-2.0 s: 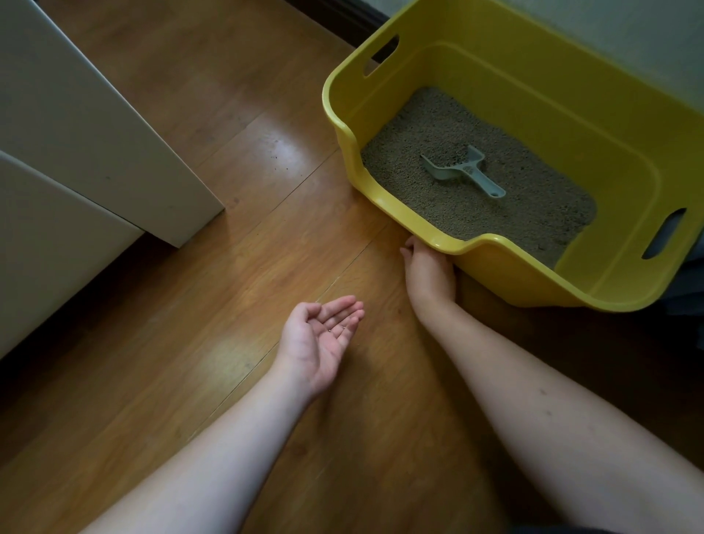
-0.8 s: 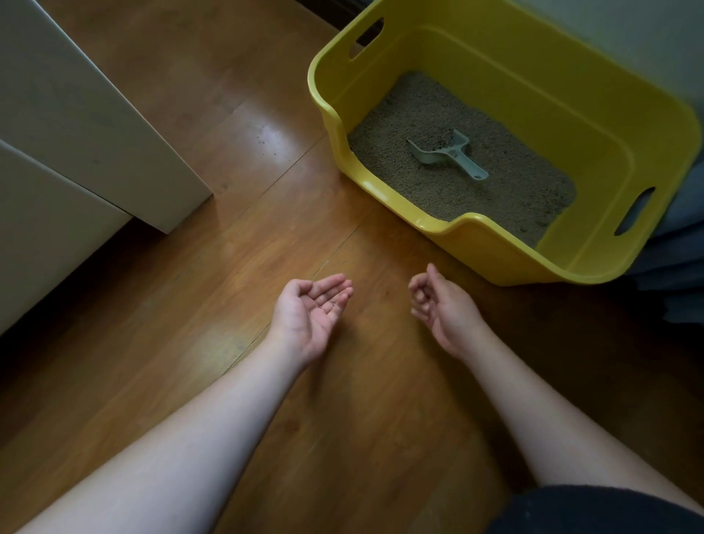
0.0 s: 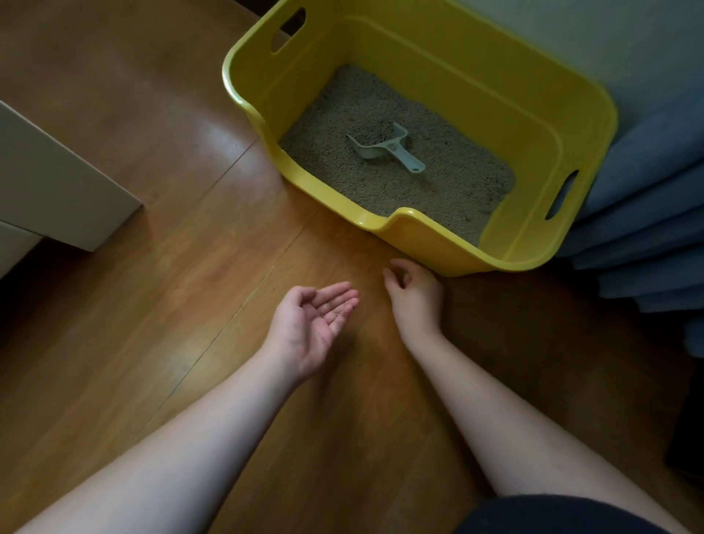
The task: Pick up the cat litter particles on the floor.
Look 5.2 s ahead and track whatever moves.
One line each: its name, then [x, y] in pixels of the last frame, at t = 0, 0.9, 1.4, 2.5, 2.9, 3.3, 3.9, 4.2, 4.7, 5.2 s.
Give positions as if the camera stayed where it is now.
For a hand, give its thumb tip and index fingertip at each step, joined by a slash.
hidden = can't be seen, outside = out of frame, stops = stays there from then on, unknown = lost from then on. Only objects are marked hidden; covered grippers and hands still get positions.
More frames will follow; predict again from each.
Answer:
small grey cat litter particles: [338, 315] [324, 312] [321, 311] [317, 317] [321, 335] [331, 329] [328, 324] [308, 314] [238, 273] [204, 276]
left hand: [318, 292]/[351, 288] [310, 289]/[343, 284] [302, 293]/[335, 288] [299, 296]/[331, 292] [304, 312]/[336, 309] [312, 306]/[346, 302] [309, 300]/[343, 296] [298, 284]/[332, 282] [211, 256]/[246, 245] [175, 259]/[213, 244]
right hand: [387, 267]/[393, 261] [345, 295]/[345, 293] [360, 266]/[360, 260] [401, 289]/[397, 299] [422, 281]/[408, 298] [394, 283]/[400, 278] [367, 292]/[366, 290] [315, 300]/[313, 299] [290, 220]/[290, 220] [266, 213]/[274, 204]

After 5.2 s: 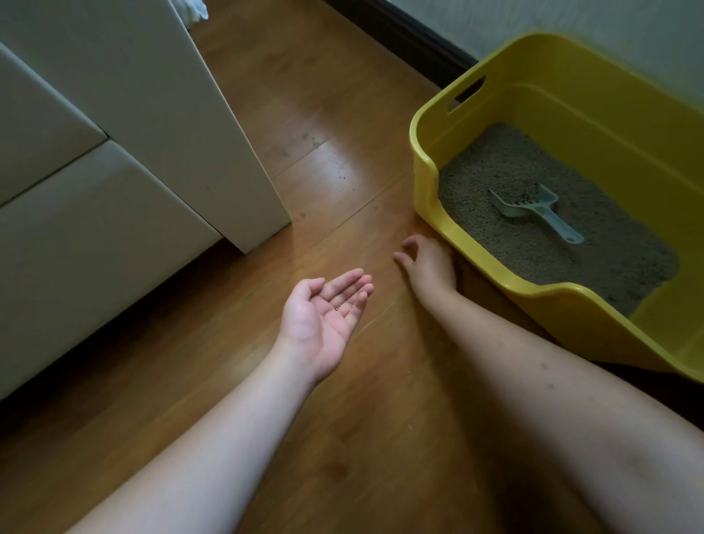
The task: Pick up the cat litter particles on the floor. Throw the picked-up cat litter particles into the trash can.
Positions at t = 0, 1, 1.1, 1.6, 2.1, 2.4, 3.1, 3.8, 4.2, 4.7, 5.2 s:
small grey cat litter particles: [351, 304] [328, 305] [330, 307] [343, 318] [359, 339] [400, 359] [419, 368] [431, 375] [457, 367] [485, 357] [579, 291]
left hand: [330, 284]/[365, 277] [318, 280]/[347, 277] [323, 283]/[352, 281] [335, 293]/[365, 291] [348, 318]/[380, 316] [388, 334]/[424, 342] [407, 342]/[440, 347] [419, 348]/[455, 354] [453, 342]/[478, 355] [465, 330]/[513, 336] [535, 257]/[621, 243]
right hand: [396, 251]/[403, 244] [326, 292]/[321, 286] [328, 293]/[323, 287] [342, 305]/[336, 298] [409, 356]/[405, 356] [480, 373]/[474, 370] [538, 381]/[547, 367] [542, 374]/[535, 372] [477, 358]/[470, 354] [552, 326]/[515, 329] outside

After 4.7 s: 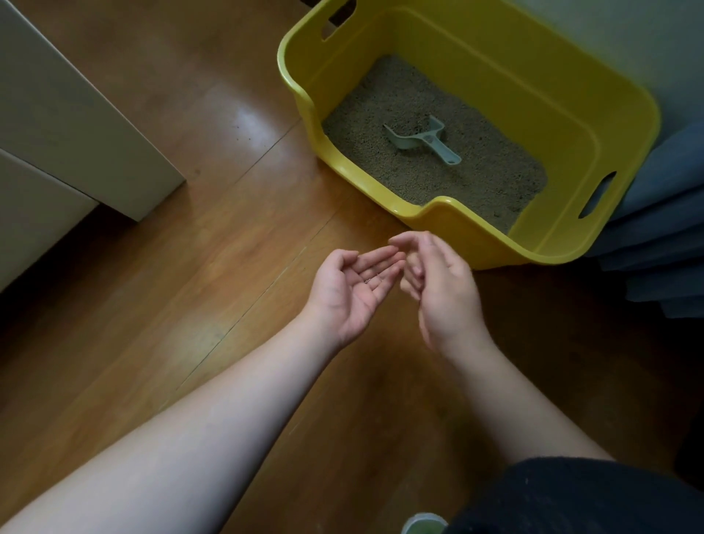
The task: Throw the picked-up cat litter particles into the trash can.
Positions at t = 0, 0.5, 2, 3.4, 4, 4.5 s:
small grey cat litter particles: [380, 277] [413, 187] hidden hidden hidden hidden
left hand: [362, 257]/[400, 254] [376, 161]/[441, 137] unknown
right hand: [422, 235]/[392, 243] [570, 91]/[523, 62] unknown

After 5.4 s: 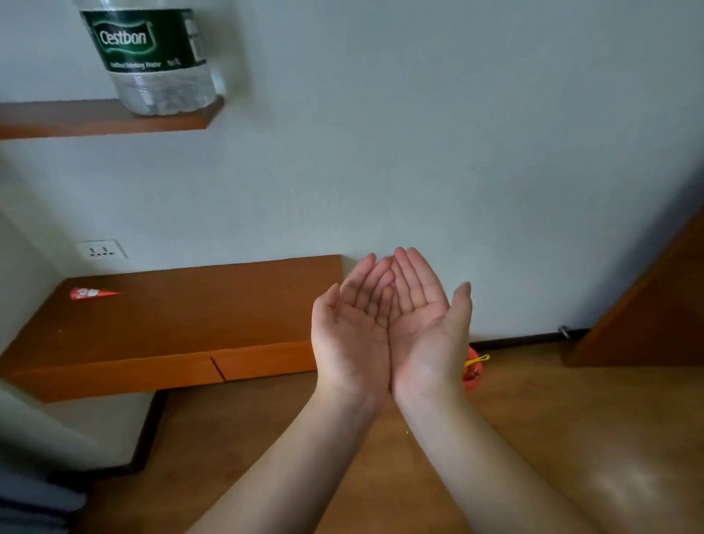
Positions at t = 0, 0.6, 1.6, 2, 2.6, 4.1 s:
small grey cat litter particles: [374, 302] [674, 327] [568, 236] [554, 222] [539, 223] [461, 334]
left hand: [342, 288]/[380, 264] [645, 304]/[679, 289] [552, 225]/[573, 219] [538, 212]/[556, 207] [520, 218]/[537, 212] [449, 331]/[460, 324]
right hand: [457, 280]/[400, 253] outside/[703, 281] [623, 224]/[587, 210] [598, 207]/[568, 197] [570, 206]/[546, 200] [474, 324]/[461, 321]

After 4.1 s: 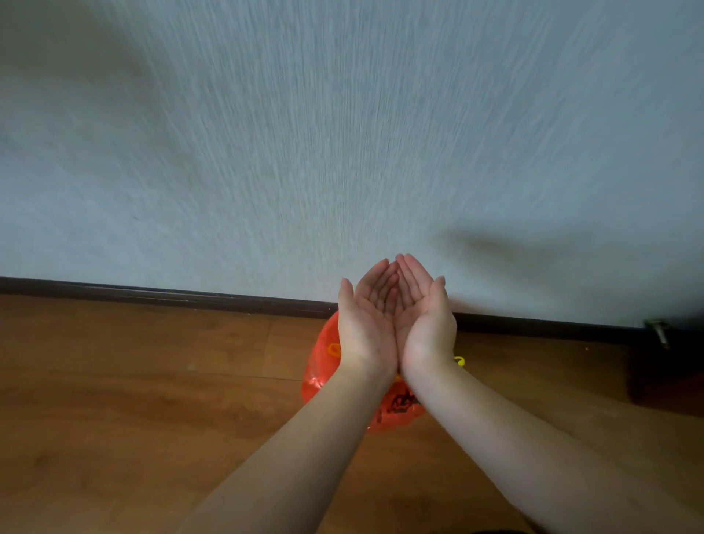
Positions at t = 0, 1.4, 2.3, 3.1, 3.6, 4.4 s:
left hand: [347, 279]/[392, 267] [368, 313]/[396, 309] [376, 344]/[368, 309] [375, 346]/[357, 304] [371, 346]/[364, 308] [377, 345]/[368, 307]
right hand: [435, 274]/[397, 257] [416, 317]/[393, 304] [398, 331]/[403, 310] [397, 338]/[414, 306] [393, 344]/[400, 311] [392, 348]/[400, 315]

